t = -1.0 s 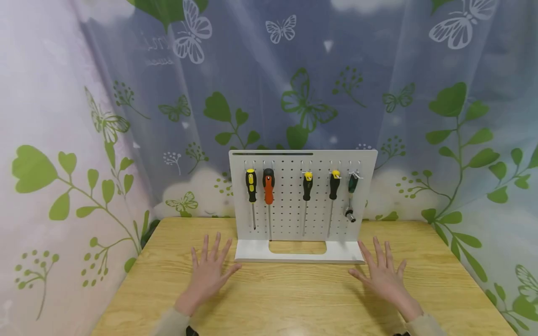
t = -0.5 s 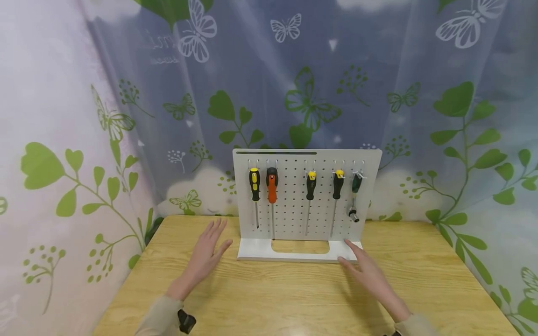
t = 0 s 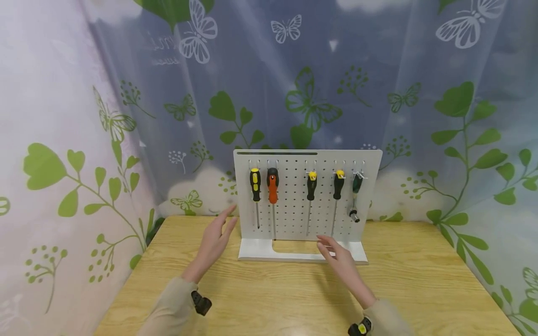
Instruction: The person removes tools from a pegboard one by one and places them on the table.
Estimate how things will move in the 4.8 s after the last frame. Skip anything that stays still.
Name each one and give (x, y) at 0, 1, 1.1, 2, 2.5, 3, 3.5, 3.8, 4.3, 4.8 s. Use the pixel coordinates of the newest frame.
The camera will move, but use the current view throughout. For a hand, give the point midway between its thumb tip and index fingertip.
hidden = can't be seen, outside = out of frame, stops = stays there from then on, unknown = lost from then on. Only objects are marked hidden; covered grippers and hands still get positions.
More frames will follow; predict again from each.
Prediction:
black screwdriver with yellow patches: (256, 193) (256, 193) (256, 193) (256, 195) (256, 195) (256, 198) (256, 200) (256, 201) (253, 208) (249, 219)
left hand: (238, 209) (251, 189) (252, 188) (254, 187) (256, 188) (256, 190) (256, 191) (256, 192) (253, 198) (249, 209)
right hand: (315, 236) (268, 220) (265, 219) (260, 214) (257, 217) (257, 219) (257, 223) (257, 225) (256, 231) (252, 242)

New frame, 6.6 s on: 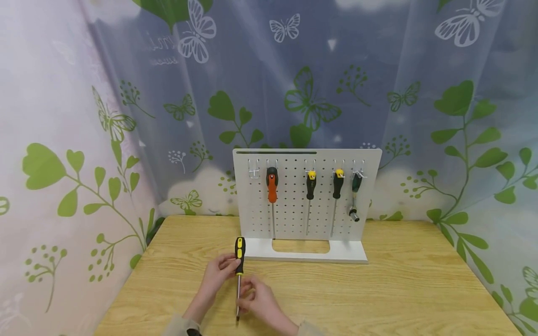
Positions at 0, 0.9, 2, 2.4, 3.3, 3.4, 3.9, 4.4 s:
black screwdriver with yellow patches: (240, 268) (239, 286) stops
left hand: (241, 253) (240, 271) (240, 271) (240, 272) (239, 270) (238, 270) (237, 253) (240, 231)
right hand: (240, 288) (237, 306) (241, 302) (242, 301) (250, 279) (252, 277) (262, 263) (275, 243)

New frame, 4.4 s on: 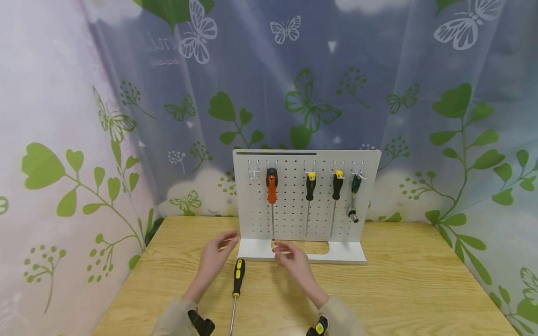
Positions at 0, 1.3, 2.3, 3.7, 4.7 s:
orange-handled screwdriver: (272, 198) (272, 198) (272, 200) (273, 207) (266, 231)
left hand: (240, 232) (263, 193) (270, 187) (271, 191) (264, 212)
right hand: (275, 244) (275, 218) (274, 225) (272, 237) (265, 256)

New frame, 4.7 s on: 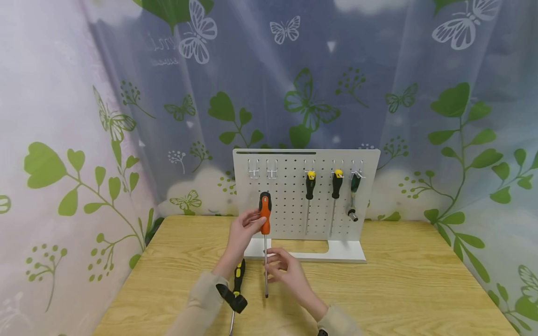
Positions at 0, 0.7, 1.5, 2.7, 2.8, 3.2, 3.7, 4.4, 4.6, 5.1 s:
orange-handled screwdriver: (266, 230) (263, 252) (261, 271) (262, 291) stops
left hand: (264, 211) (262, 232) (261, 252) (263, 269) (262, 270) (262, 269) (261, 270) (261, 269) (260, 269) (258, 265)
right hand: (265, 255) (263, 272) (261, 294) (262, 313) (262, 314) (262, 312) (262, 313) (262, 312) (263, 308) (272, 289)

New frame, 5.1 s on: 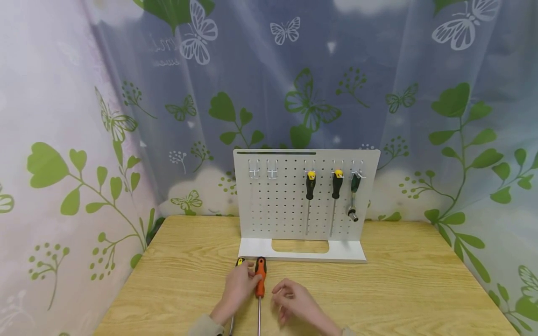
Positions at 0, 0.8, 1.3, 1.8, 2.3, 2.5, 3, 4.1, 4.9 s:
black screwdriver with yellow cap: (309, 195) (309, 195) (309, 195) (309, 195) (309, 195) (309, 195) (310, 198) (312, 202) (303, 216)
left hand: (258, 265) (263, 229) (276, 214) (286, 201) (295, 191) (299, 189) (307, 186) (308, 190) (301, 202)
right hand: (272, 289) (295, 253) (309, 229) (309, 216) (307, 218) (307, 221) (306, 225) (308, 231) (300, 243)

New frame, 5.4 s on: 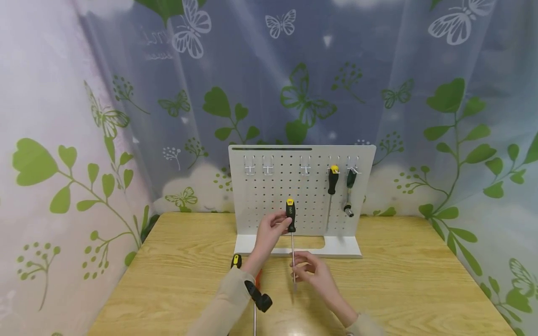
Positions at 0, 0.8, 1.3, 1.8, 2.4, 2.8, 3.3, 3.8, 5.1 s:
black screwdriver with yellow cap: (292, 230) (286, 251) (285, 262) (284, 271) (284, 280) stops
left hand: (289, 213) (283, 234) (283, 244) (282, 251) (283, 260) (282, 262) (282, 261) (281, 262) (283, 243)
right hand: (291, 257) (286, 277) (285, 288) (284, 296) (285, 308) (285, 310) (284, 308) (286, 309) (298, 275)

